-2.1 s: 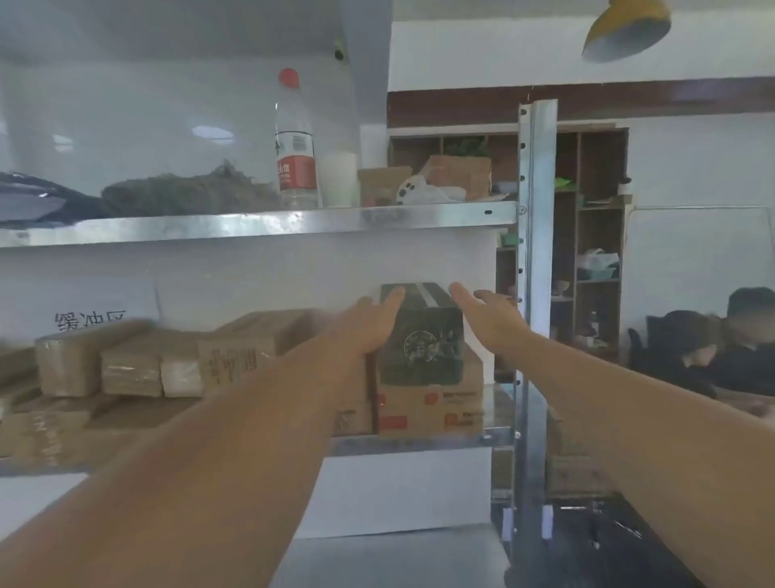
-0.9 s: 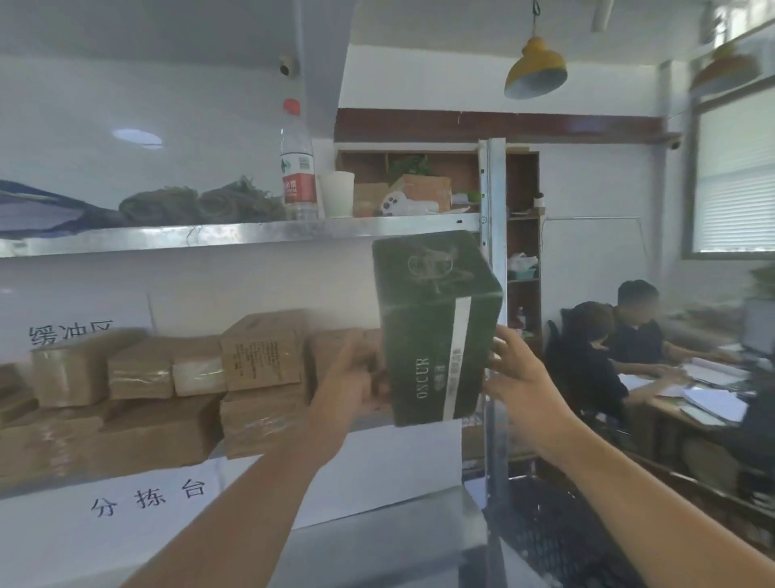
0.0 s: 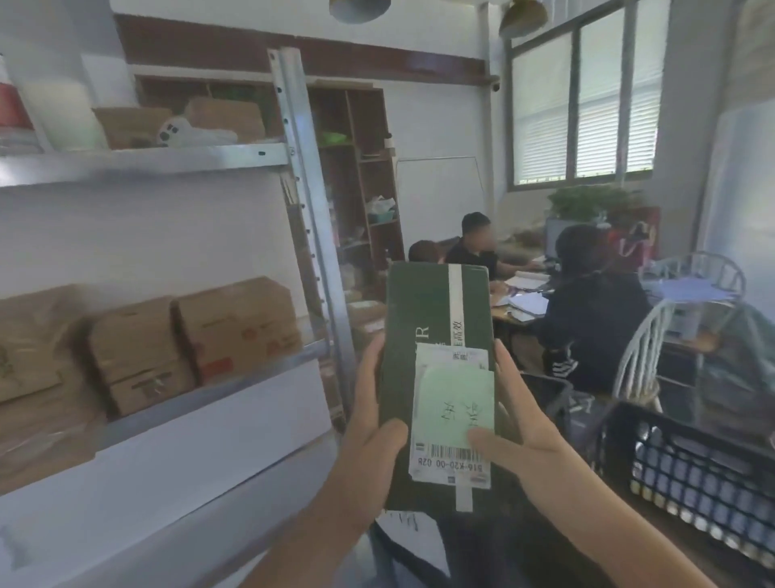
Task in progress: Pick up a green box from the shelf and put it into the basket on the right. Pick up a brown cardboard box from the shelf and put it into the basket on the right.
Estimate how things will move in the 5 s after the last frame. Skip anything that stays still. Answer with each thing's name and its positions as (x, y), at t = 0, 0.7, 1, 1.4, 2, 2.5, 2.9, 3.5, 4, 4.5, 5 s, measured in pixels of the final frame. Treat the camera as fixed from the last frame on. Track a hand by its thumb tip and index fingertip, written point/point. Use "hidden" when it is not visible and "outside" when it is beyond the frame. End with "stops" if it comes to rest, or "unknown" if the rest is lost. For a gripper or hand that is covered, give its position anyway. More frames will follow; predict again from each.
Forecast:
dark green box: (438, 386) (649, 459) (641, 501) (627, 515) (619, 505) (617, 502) (605, 506) stops
black plastic basket: (509, 497) (509, 497) (509, 497) (495, 376) (505, 399) (497, 418) (474, 442) stops
left hand: (406, 422)/(392, 330) (609, 466)/(637, 438) (550, 456)/(531, 417) (536, 443)/(535, 419) (555, 449)/(556, 419) (565, 467)/(559, 423) (554, 443)/(539, 409) (346, 336)/(329, 303) (175, 336)/(147, 307) (234, 306)/(211, 296) (219, 293)/(213, 293)
right hand: (466, 440)/(486, 343) (627, 464)/(686, 441) (590, 482)/(666, 485) (577, 495)/(649, 502) (572, 492)/(640, 493) (571, 491)/(638, 489) (597, 446)/(644, 442) (388, 329)/(395, 287) (214, 321)/(229, 276) (249, 295)/(262, 276) (260, 284)/(258, 282)

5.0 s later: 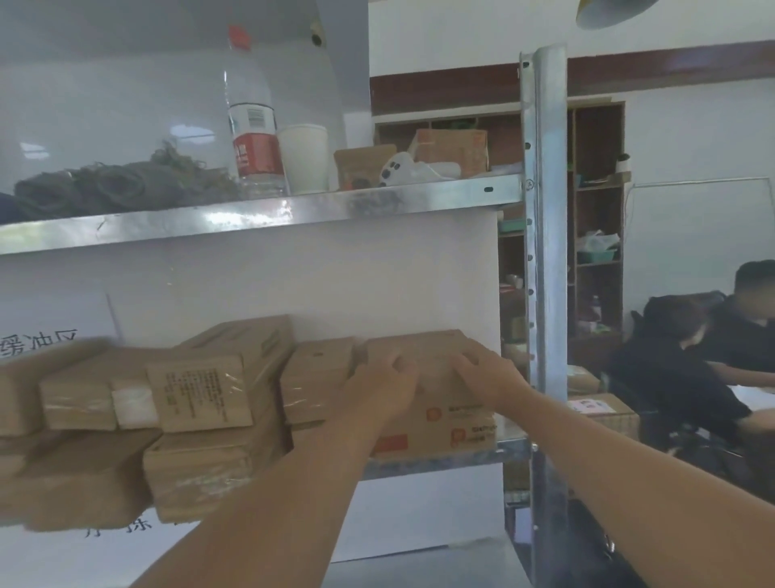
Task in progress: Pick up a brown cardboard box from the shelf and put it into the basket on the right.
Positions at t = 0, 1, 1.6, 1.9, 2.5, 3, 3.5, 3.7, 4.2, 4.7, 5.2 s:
brown cardboard box with green note: (429, 393) (461, 429) (576, 487) outside hidden hidden hidden hidden hidden hidden hidden
left hand: (410, 356)/(403, 349) (382, 412)/(371, 389) (490, 499)/(480, 432) (706, 552)/(657, 440) outside unknown
right hand: (457, 352)/(454, 344) (550, 407)/(567, 375) (700, 550)/(741, 457) outside unknown

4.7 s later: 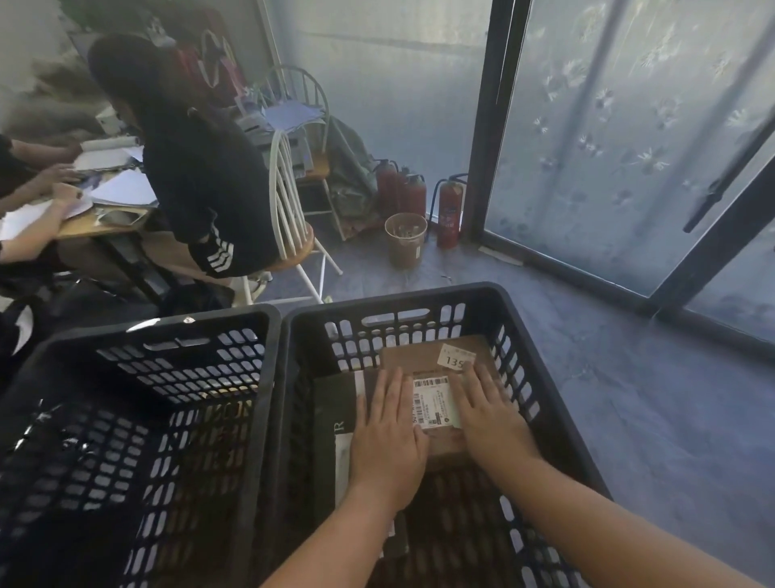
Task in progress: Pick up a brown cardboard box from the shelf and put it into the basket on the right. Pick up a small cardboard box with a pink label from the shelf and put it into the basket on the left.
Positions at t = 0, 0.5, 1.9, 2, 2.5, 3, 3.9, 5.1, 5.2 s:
small cardboard box with pink label: hidden hidden hidden hidden hidden hidden hidden (129, 443) (155, 437)

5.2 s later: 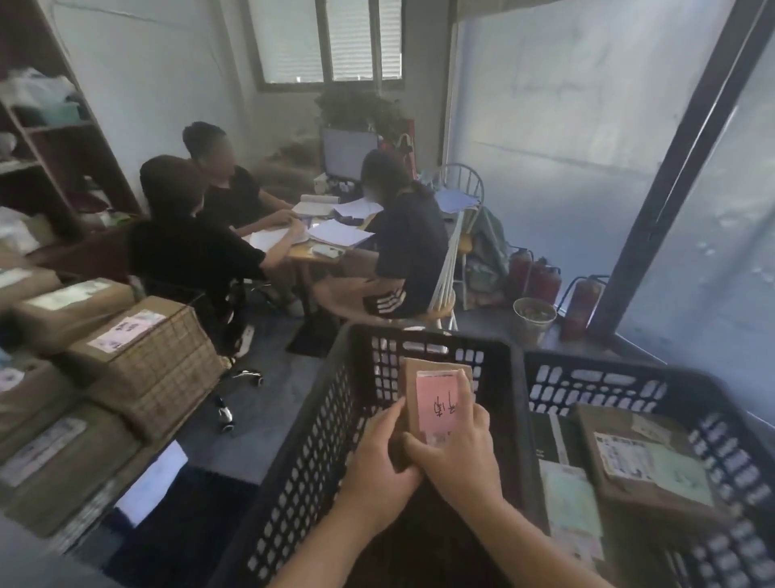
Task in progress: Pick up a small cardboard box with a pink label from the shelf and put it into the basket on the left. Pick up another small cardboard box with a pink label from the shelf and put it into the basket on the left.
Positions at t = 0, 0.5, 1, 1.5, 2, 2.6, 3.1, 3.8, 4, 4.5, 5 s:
small cardboard box with pink label: (437, 406) (454, 422) (463, 423) stops
left hand: (427, 461)/(407, 398) (341, 408)/(325, 366) (334, 412)/(322, 363) (342, 399)/(320, 354) (399, 398)/(351, 337) unknown
right hand: (401, 435)/(463, 367) (416, 434)/(455, 407) (427, 431)/(466, 405) (408, 415)/(451, 369) (446, 410)/(483, 313) unknown

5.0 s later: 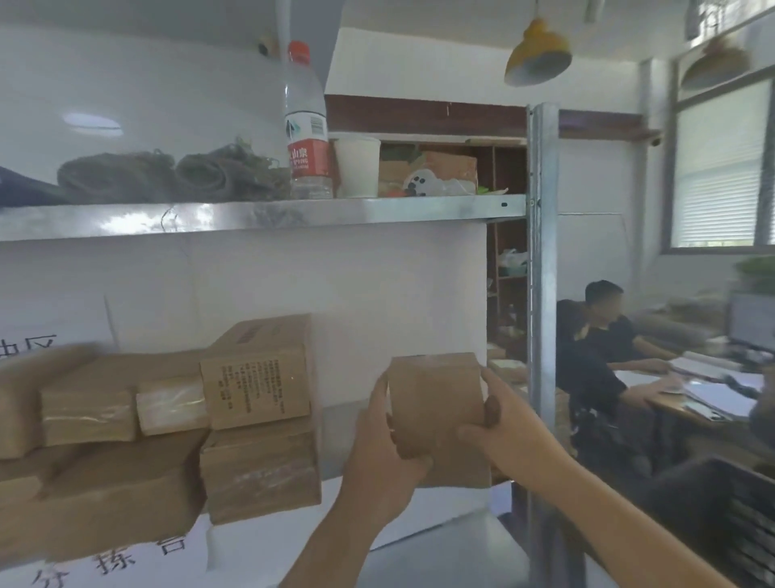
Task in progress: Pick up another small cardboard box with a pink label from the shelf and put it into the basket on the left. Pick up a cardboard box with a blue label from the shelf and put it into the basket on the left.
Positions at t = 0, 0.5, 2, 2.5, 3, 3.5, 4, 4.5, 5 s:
small cardboard box with pink label: (438, 418) (503, 407) outside (752, 476) outside outside outside outside outside
left hand: (431, 459)/(393, 369) (482, 395)/(454, 392) outside/(766, 399) (745, 515)/(721, 450) (650, 501)/(664, 481) (655, 508)/(654, 472) (656, 510)/(654, 476) (684, 498)/(677, 467) (735, 502)/(693, 429)
right hand: (453, 424)/(465, 358) (546, 454)/(542, 382) outside (702, 481)/outside (719, 586)/outside outside outside (712, 547)/(765, 518) outside

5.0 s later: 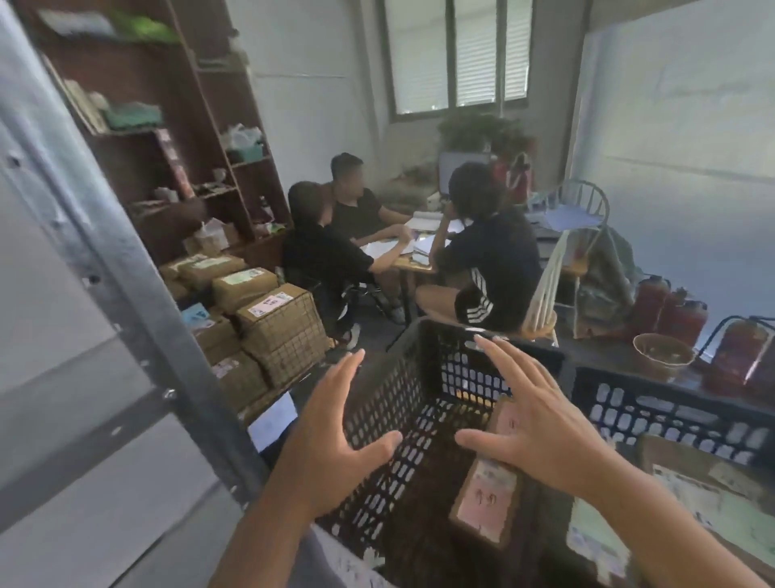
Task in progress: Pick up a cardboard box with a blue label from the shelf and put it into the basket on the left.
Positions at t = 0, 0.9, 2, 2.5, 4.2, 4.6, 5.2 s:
printed cardboard box with blue label: hidden hidden hidden hidden hidden (441, 385) (401, 359)

